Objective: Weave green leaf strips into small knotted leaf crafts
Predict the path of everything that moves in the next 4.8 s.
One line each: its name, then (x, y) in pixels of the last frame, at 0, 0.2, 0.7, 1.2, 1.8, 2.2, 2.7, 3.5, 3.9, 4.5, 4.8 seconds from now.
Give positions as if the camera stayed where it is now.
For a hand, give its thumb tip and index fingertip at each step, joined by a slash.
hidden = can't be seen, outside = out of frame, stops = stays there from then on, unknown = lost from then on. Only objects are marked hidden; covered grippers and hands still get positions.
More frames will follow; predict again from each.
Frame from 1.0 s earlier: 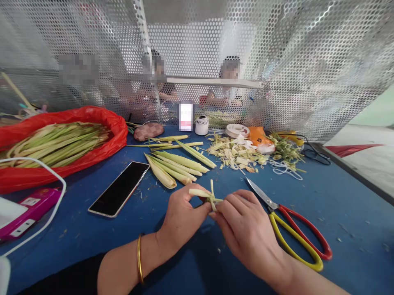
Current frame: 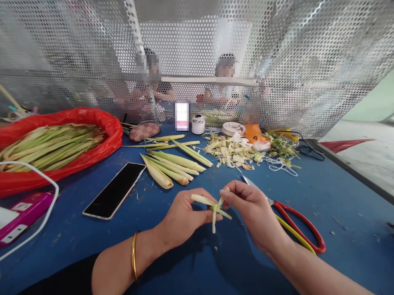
small knotted leaf craft: (216, 208) (211, 203) (213, 197) (211, 196) (206, 197) (202, 199) (204, 199) (206, 206) (207, 199) (204, 197) (201, 191)
left hand: (223, 216)/(218, 210) (216, 208)/(210, 204) (214, 203)/(214, 195) (217, 200)/(212, 194) (213, 194)/(211, 195) (212, 196)/(209, 192) (213, 197)/(212, 194) (216, 197)/(217, 206) (213, 195)/(213, 196) (212, 199)/(209, 192) (208, 192)/(206, 185)
right hand: (219, 189)/(224, 202) (224, 188)/(226, 194) (214, 199)/(223, 198) (219, 191)/(218, 189) (217, 197)/(217, 203) (214, 203)/(212, 208) (214, 201)/(213, 209) (215, 193)/(216, 200) (224, 191)/(224, 190) (206, 209)/(212, 226) (218, 197)/(220, 197)

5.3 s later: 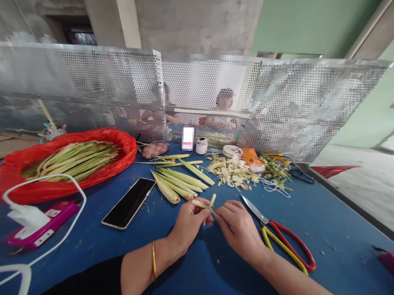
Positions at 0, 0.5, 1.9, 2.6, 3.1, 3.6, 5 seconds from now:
small knotted leaf craft: (209, 207) (208, 212) hidden (204, 213) stops
long yellow-green leaf: (198, 172) (198, 172) (198, 172) (201, 177) (212, 191) (217, 193) (210, 201)
left hand: (215, 207)/(212, 206) (208, 208)/(203, 193) (211, 214)/(214, 211) (201, 190)/(203, 193) (231, 202)/(225, 206) (230, 211)/(230, 205) (200, 179)/(198, 182)
right hand: (216, 212)/(216, 223) (218, 212)/(218, 221) (197, 158)/(198, 154) (211, 183)/(211, 186) (238, 213)/(232, 215) (235, 211)/(231, 209) (234, 231)/(235, 235)

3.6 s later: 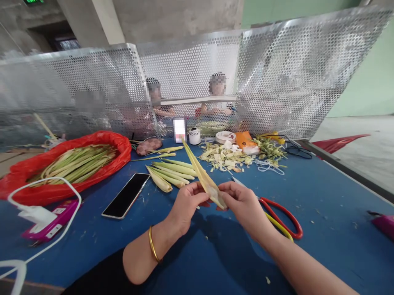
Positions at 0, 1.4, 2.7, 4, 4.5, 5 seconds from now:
long yellow-green leaf: (205, 179) (197, 187) (200, 189) (205, 180) (205, 184) (212, 177)
left hand: (212, 193)/(215, 188) (183, 167)/(183, 170) (158, 154)/(165, 159) (173, 144)/(174, 144) (173, 143)/(172, 141) (192, 137)/(189, 128)
right hand: (218, 192)/(216, 192) (216, 210)/(217, 214) (216, 199)/(219, 207) (237, 197)/(226, 200) (238, 199)/(226, 204) (237, 187)/(231, 192)

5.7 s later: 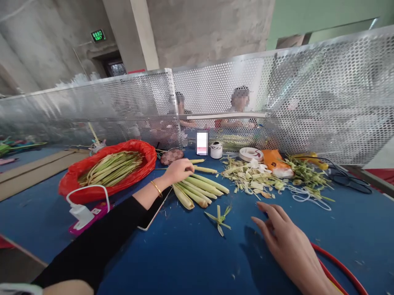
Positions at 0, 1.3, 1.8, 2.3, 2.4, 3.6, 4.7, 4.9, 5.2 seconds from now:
pale green husk leaf: hidden (226, 208) (229, 203) (229, 206) (227, 204) (231, 207) (266, 194) (263, 191) (250, 192)
broad pale husk piece: hidden hidden hidden hidden hidden hidden (208, 192) (205, 187) (201, 185)
left hand: (191, 172)/(194, 173) (223, 202)/(229, 211) (241, 219)/(231, 217) (238, 221)/(236, 216) (237, 219)/(235, 215) (243, 229)/(240, 218) (221, 197)/(220, 202) (213, 190)/(211, 195) (208, 187)/(205, 190)
right hand: (256, 216)/(256, 205) (246, 208)/(236, 213) (239, 223)/(237, 224) (242, 216)/(240, 216) (242, 216)/(238, 215) (242, 219)/(243, 225) (260, 209)/(264, 211) (259, 206)/(264, 208) (251, 206)/(254, 210)

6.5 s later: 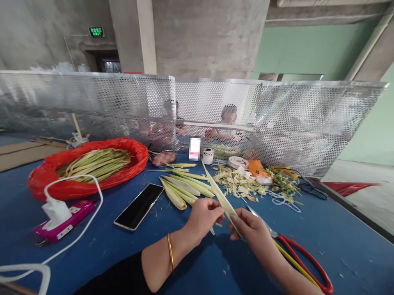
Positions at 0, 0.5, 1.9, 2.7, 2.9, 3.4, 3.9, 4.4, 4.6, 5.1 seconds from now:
pale green husk leaf: (223, 200) (222, 203) (225, 213) (226, 196) (232, 191) (238, 183) (219, 195) (183, 181) (186, 189) hidden
thin leaf sliver: hidden hidden hidden (210, 185) (202, 176) hidden hidden hidden hidden hidden
left hand: (226, 211)/(226, 214) (225, 210)/(224, 215) (219, 209)/(219, 206) (206, 182)/(204, 186) (196, 174)/(194, 177) (232, 170)/(234, 164) (223, 184)/(221, 190) (185, 172)/(180, 173) (180, 170)/(180, 165) (194, 188)/(192, 189)
right hand: (229, 213)/(230, 224) (234, 219)/(229, 216) (234, 220)/(230, 223) (237, 209)/(238, 217) (243, 203)/(242, 211) (252, 196)/(246, 205) (239, 205)/(240, 216) (237, 206)/(235, 213) (234, 210)/(231, 216) (232, 213)/(230, 219)

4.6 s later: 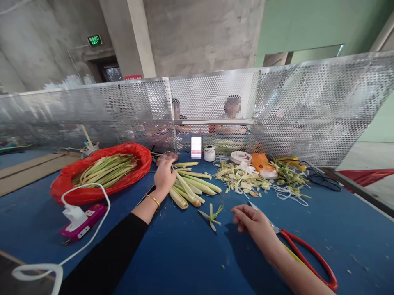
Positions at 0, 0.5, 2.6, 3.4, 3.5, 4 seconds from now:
left hand: (180, 171)/(180, 165) (195, 187)/(193, 188) (180, 190)/(187, 192) (187, 199)/(191, 200) (186, 196)/(191, 199) (193, 191)/(197, 195)
right hand: (231, 208)/(231, 213) (230, 211)/(229, 216) (229, 212)/(228, 214) (227, 217)/(228, 218) (228, 217)/(227, 217) (231, 211)/(229, 213)

